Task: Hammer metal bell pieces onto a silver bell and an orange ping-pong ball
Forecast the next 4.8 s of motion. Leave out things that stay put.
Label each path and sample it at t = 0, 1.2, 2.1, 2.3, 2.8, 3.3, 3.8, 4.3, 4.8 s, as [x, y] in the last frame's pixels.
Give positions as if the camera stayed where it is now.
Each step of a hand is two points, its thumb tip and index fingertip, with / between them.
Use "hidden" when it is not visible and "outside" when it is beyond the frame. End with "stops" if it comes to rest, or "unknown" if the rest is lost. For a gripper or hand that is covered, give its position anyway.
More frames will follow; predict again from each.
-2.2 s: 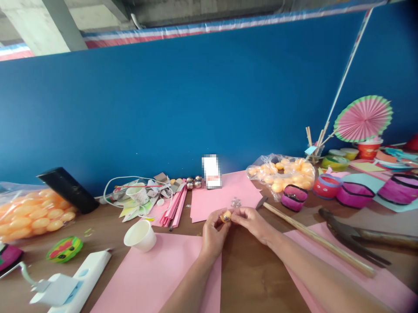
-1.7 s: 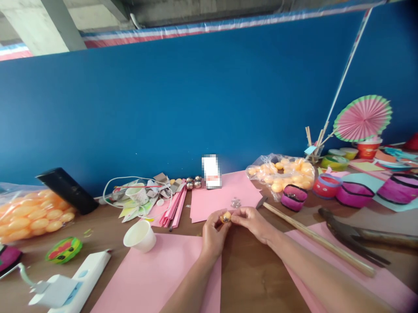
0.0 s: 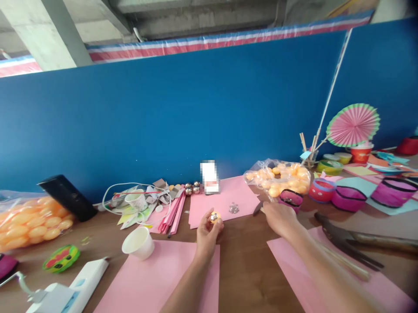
small hammer with light wooden handle: [307, 237] [264, 224] [264, 224] [264, 224] [263, 224] [263, 225] [264, 225] [292, 220] [293, 220]
left hand: [218, 218]/[212, 208] [223, 221]/[218, 209] [225, 224]/[220, 212] [225, 224]/[219, 212] [222, 220]/[218, 210] [223, 220]/[220, 211] [225, 224]/[220, 213] stops
right hand: [271, 210]/[265, 209] [241, 217]/[228, 208] [238, 219]/[226, 210] [239, 218]/[227, 210] [239, 217]/[228, 209] [237, 220]/[226, 211] [238, 218]/[227, 210] [260, 204]/[254, 200] [255, 205]/[249, 200]

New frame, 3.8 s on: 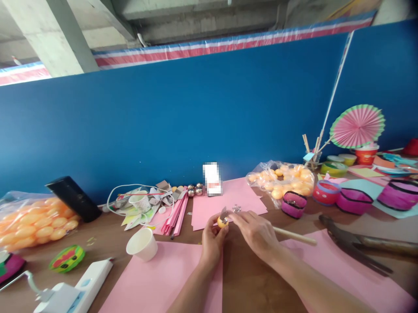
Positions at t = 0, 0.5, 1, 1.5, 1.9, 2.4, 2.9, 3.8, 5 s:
small hammer with light wooden handle: [267, 227] [296, 222] stops
right hand: [241, 220]/[230, 212] [263, 206]/[257, 202] [258, 207]/[252, 202] [246, 212]/[243, 213] [248, 211]/[243, 212] [245, 212]/[243, 216] [246, 212]/[242, 213] [235, 221]/[235, 223] [235, 222]/[236, 227]

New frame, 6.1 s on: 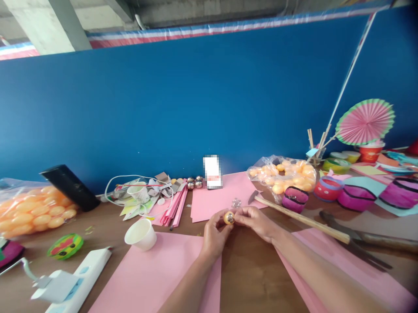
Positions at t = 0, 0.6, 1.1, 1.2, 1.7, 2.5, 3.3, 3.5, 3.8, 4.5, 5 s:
left hand: [234, 225]/[229, 210] [234, 226]/[229, 210] [233, 227]/[231, 213] [233, 227]/[231, 213] [234, 228]/[231, 212] [235, 226]/[230, 210] [229, 217]/[228, 210] stops
right hand: [235, 217]/[237, 222] [235, 217]/[237, 222] [237, 219]/[234, 220] [237, 219]/[235, 219] [236, 219]/[237, 219] [234, 216]/[234, 213] [233, 215]/[231, 215] [232, 216]/[230, 213] [233, 215]/[230, 214] [233, 214]/[230, 214] [235, 213]/[232, 217]

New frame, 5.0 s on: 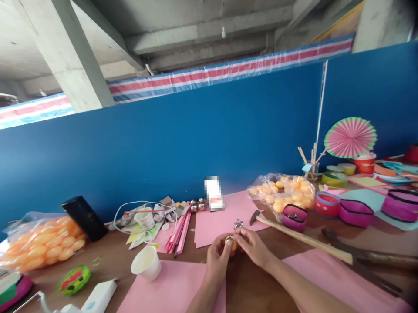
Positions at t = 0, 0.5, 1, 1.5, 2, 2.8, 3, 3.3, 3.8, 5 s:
left hand: [230, 240]/[232, 234] [230, 241]/[232, 235] [230, 241]/[232, 235] [231, 241]/[233, 236] [227, 239]/[227, 230] [229, 240]/[228, 231] [229, 238]/[227, 231] [229, 239]/[226, 231] [230, 240]/[227, 231] [230, 241]/[225, 228]
right hand: [235, 235]/[233, 240] [237, 232]/[232, 237] [237, 231]/[231, 236] [237, 232]/[231, 236] [235, 236]/[231, 237] [240, 229]/[236, 227] [250, 223]/[245, 221] [247, 225]/[240, 222] [246, 226]/[244, 229] [244, 227]/[238, 227]

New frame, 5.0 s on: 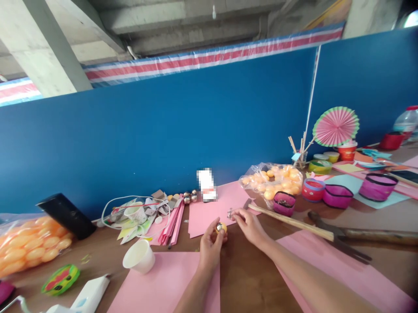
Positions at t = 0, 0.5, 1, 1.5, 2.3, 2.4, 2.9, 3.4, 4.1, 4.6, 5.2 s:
right hand: [237, 214]/[232, 215] [230, 220]/[229, 222] [228, 225]/[228, 226] [227, 227]/[229, 231] [227, 229]/[230, 233] [227, 229]/[230, 233] [228, 230]/[229, 232] [228, 231]/[229, 230] [227, 231]/[230, 229] stops

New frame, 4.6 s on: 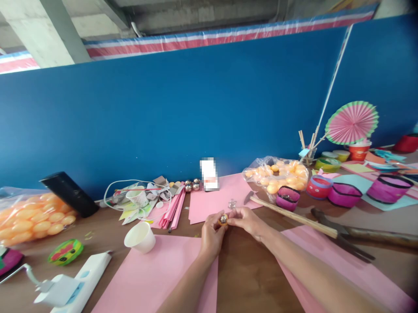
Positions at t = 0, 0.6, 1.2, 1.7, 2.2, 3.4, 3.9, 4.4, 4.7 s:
orange ping-pong ball with metal studs: [224, 218] [222, 218] [222, 217] [217, 215] [218, 215] [207, 215] stops
small hammer with light wooden handle: [291, 215] [291, 215] [291, 215] [292, 214] [287, 218] [250, 215] [248, 207] stops
left hand: [227, 226]/[225, 211] [226, 220]/[223, 209] [225, 219]/[221, 208] [220, 214]/[216, 206] [222, 217]/[215, 206] [216, 214]/[208, 208] stops
right hand: [227, 220]/[230, 219] [227, 218]/[228, 217] [227, 217]/[225, 214] [261, 202]/[256, 197] [262, 202]/[254, 196] [236, 213]/[231, 210] [236, 210]/[229, 201] [236, 209]/[229, 200] [238, 206]/[232, 198]

